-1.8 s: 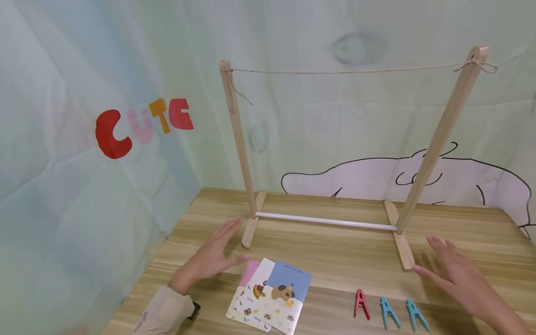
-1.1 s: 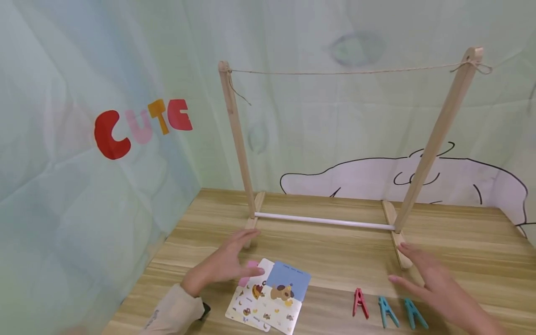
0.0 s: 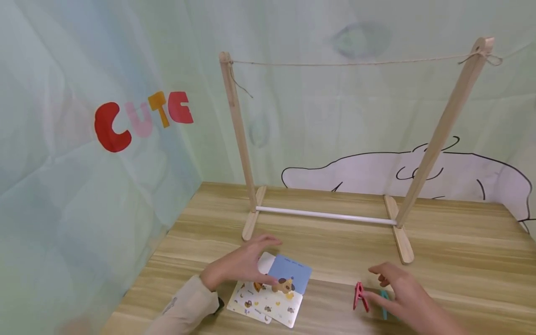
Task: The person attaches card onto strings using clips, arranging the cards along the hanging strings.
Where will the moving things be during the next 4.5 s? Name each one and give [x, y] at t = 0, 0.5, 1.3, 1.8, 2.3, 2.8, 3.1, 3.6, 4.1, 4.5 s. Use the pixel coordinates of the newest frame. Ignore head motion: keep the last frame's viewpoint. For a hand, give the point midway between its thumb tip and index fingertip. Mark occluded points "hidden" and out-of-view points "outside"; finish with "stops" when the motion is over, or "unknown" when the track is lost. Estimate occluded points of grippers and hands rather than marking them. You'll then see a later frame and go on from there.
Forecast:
red clothespin: [360, 295] [360, 295] [360, 293] [359, 292] [360, 292] [361, 292] [359, 291] [357, 286] [357, 282] [355, 277]
right hand: [354, 280] [345, 295] [344, 302] [344, 302] [346, 301] [348, 301] [347, 300] [349, 291] [348, 288] [349, 282]

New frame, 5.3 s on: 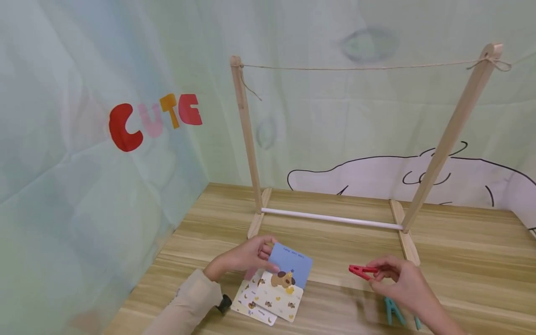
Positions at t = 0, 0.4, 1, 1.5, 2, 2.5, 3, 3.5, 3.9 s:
blue and white dog card: [283, 281] [283, 278] [282, 270] [281, 259] [279, 249] [278, 243] [276, 234] [276, 226] [274, 218]
red clothespin: [361, 271] [358, 264] [355, 252] [357, 242] [359, 233] [360, 225] [361, 217] [363, 209] [362, 202]
left hand: [270, 258] [269, 258] [264, 254] [263, 244] [260, 235] [259, 229] [258, 220] [257, 212] [255, 205]
right hand: [356, 272] [352, 263] [351, 253] [353, 241] [356, 232] [358, 223] [357, 216] [359, 208] [359, 201]

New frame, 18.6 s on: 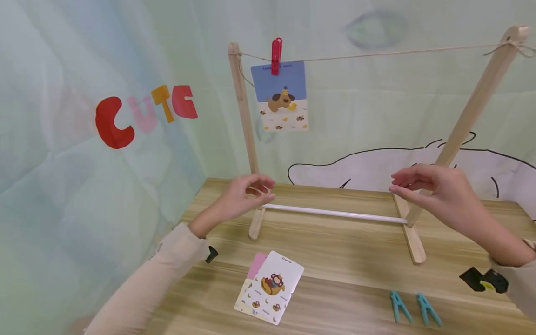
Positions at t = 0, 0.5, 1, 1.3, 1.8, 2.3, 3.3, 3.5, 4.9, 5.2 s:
left hand: [264, 191] [269, 208] [272, 219] [272, 225] [274, 234] [273, 244] [272, 257] stops
right hand: [381, 188] [392, 212] [392, 240] [392, 256] [388, 278] [384, 296] [387, 305] [385, 306] [380, 305] [380, 306]

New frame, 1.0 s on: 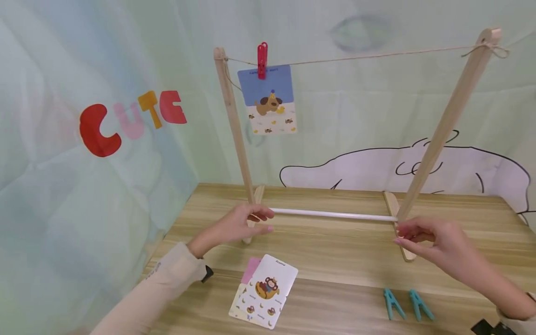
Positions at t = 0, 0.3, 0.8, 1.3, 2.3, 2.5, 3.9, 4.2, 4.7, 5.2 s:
left hand: [264, 222] [264, 228] [266, 237] [266, 247] [265, 261] stops
right hand: [382, 238] [383, 254] [379, 276] [377, 294] [380, 303] [378, 305] [373, 303] [373, 304] stops

